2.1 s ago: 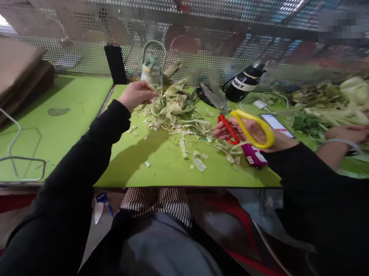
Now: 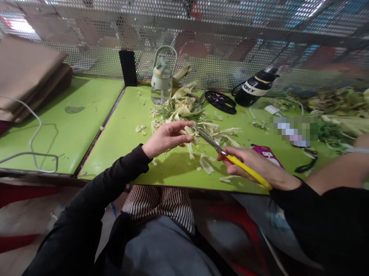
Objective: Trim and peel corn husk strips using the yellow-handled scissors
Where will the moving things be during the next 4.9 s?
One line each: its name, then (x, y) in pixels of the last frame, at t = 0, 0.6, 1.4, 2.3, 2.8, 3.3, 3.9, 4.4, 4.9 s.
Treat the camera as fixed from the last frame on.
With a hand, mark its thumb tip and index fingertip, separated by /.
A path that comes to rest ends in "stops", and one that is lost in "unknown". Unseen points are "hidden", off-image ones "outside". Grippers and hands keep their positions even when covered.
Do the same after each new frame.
yellow and red handled scissors: (226, 156) (227, 158) (226, 155) (222, 156) (221, 156) (216, 142) (223, 140) stops
small corn husk strip: (189, 132) (190, 136) (186, 129) (189, 132) (187, 132) (177, 123) (184, 130) (183, 132) (183, 128)
left hand: (192, 138)/(196, 126) (192, 144)/(197, 130) (191, 134)/(190, 128) (193, 137)/(191, 131) (191, 137)/(190, 132) (179, 129)/(179, 123) (188, 134)/(188, 122) (189, 134)/(186, 126) (181, 129)/(177, 131)
right hand: (219, 168)/(220, 161) (222, 170)/(224, 168) (216, 166)/(223, 160) (214, 165)/(224, 164) (212, 164)/(227, 166) (213, 145)/(221, 146) (190, 128)/(185, 125) (188, 132)/(188, 133) (182, 135)/(183, 132)

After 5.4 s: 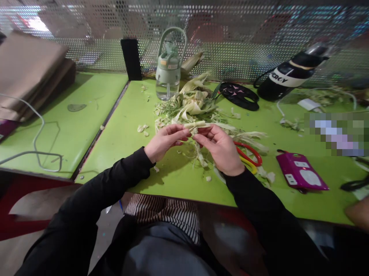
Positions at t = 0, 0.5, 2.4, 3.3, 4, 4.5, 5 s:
yellow and red handled scissors: (241, 153) (226, 146) (227, 165) (216, 164) (208, 164) (224, 165) (230, 183)
small corn husk strip: (193, 130) (186, 130) (180, 122) (181, 122) (181, 125) (184, 127) (187, 128)
left hand: (190, 131)/(187, 131) (187, 129)/(183, 130) (187, 123)/(188, 126) (186, 126)/(187, 128) (188, 127)/(189, 128) (186, 128)/(189, 132) (192, 131)/(186, 129)
right hand: (191, 135)/(194, 130) (238, 160)/(237, 155) (239, 181)/(211, 173) unknown

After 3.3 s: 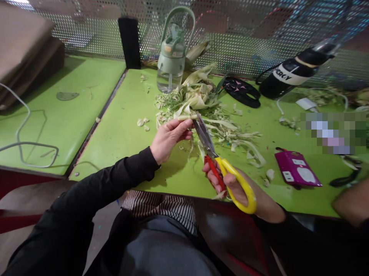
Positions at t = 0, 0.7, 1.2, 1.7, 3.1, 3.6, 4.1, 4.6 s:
yellow and red handled scissors: (225, 163) (216, 162) (232, 163) (236, 181) (244, 157) (222, 141) (248, 147) (248, 147)
small corn husk strip: (187, 117) (187, 120) (189, 122) (195, 123) (192, 124) (192, 122) (198, 127) (201, 130)
left hand: (192, 121)/(194, 123) (194, 123)/(195, 124) (192, 124)/(195, 127) (201, 127)/(193, 125) (196, 127)/(192, 126) (194, 125)/(188, 125) (195, 126)/(195, 133) (196, 132)/(192, 132)

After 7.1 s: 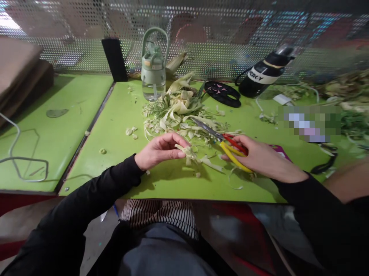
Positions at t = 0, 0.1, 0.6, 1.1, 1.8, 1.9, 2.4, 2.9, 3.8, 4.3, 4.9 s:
yellow and red handled scissors: (224, 142) (228, 147) (220, 172) (224, 182) (224, 182) (223, 182) (215, 147) (226, 145) stops
small corn husk strip: (184, 150) (184, 150) (183, 149) (180, 162) (182, 161) (182, 161) (181, 137) (179, 134) (182, 140) (184, 138) (179, 135)
left hand: (187, 155)/(185, 148) (187, 155)/(184, 145) (187, 154)/(179, 145) (185, 165)/(177, 159) (187, 166)/(175, 158) (188, 165)/(175, 158) (184, 139)/(183, 131) (179, 138)/(177, 130) (181, 143)/(177, 144) (183, 144)/(180, 137) (173, 129)/(171, 132)
right hand: (224, 155)/(230, 147) (222, 163)/(228, 151) (213, 187)/(218, 165) (216, 193)/(220, 174) (216, 192)/(216, 174) (215, 190)/(216, 175) (213, 151)/(222, 152) (185, 138)/(185, 130) (182, 138)/(183, 138) (185, 137)/(186, 134) (192, 126)/(191, 131)

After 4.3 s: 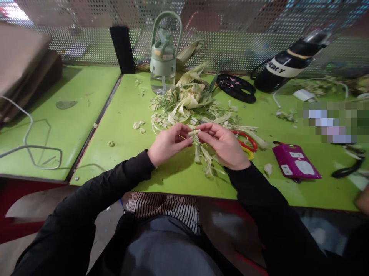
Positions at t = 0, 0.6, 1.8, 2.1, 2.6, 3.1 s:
yellow and red handled scissors: (239, 143) (239, 143) (236, 132) (236, 130) (231, 157) (228, 156)
small corn husk strip: (194, 133) (188, 131) (186, 125) (185, 123) (182, 121) (187, 125)
left hand: (193, 140)/(190, 133) (182, 124)/(181, 127) (193, 129)/(187, 127) (190, 126)/(184, 125) (189, 124)/(182, 123) (194, 131)/(188, 128)
right hand: (196, 133)/(196, 129) (204, 122)/(201, 127) unknown

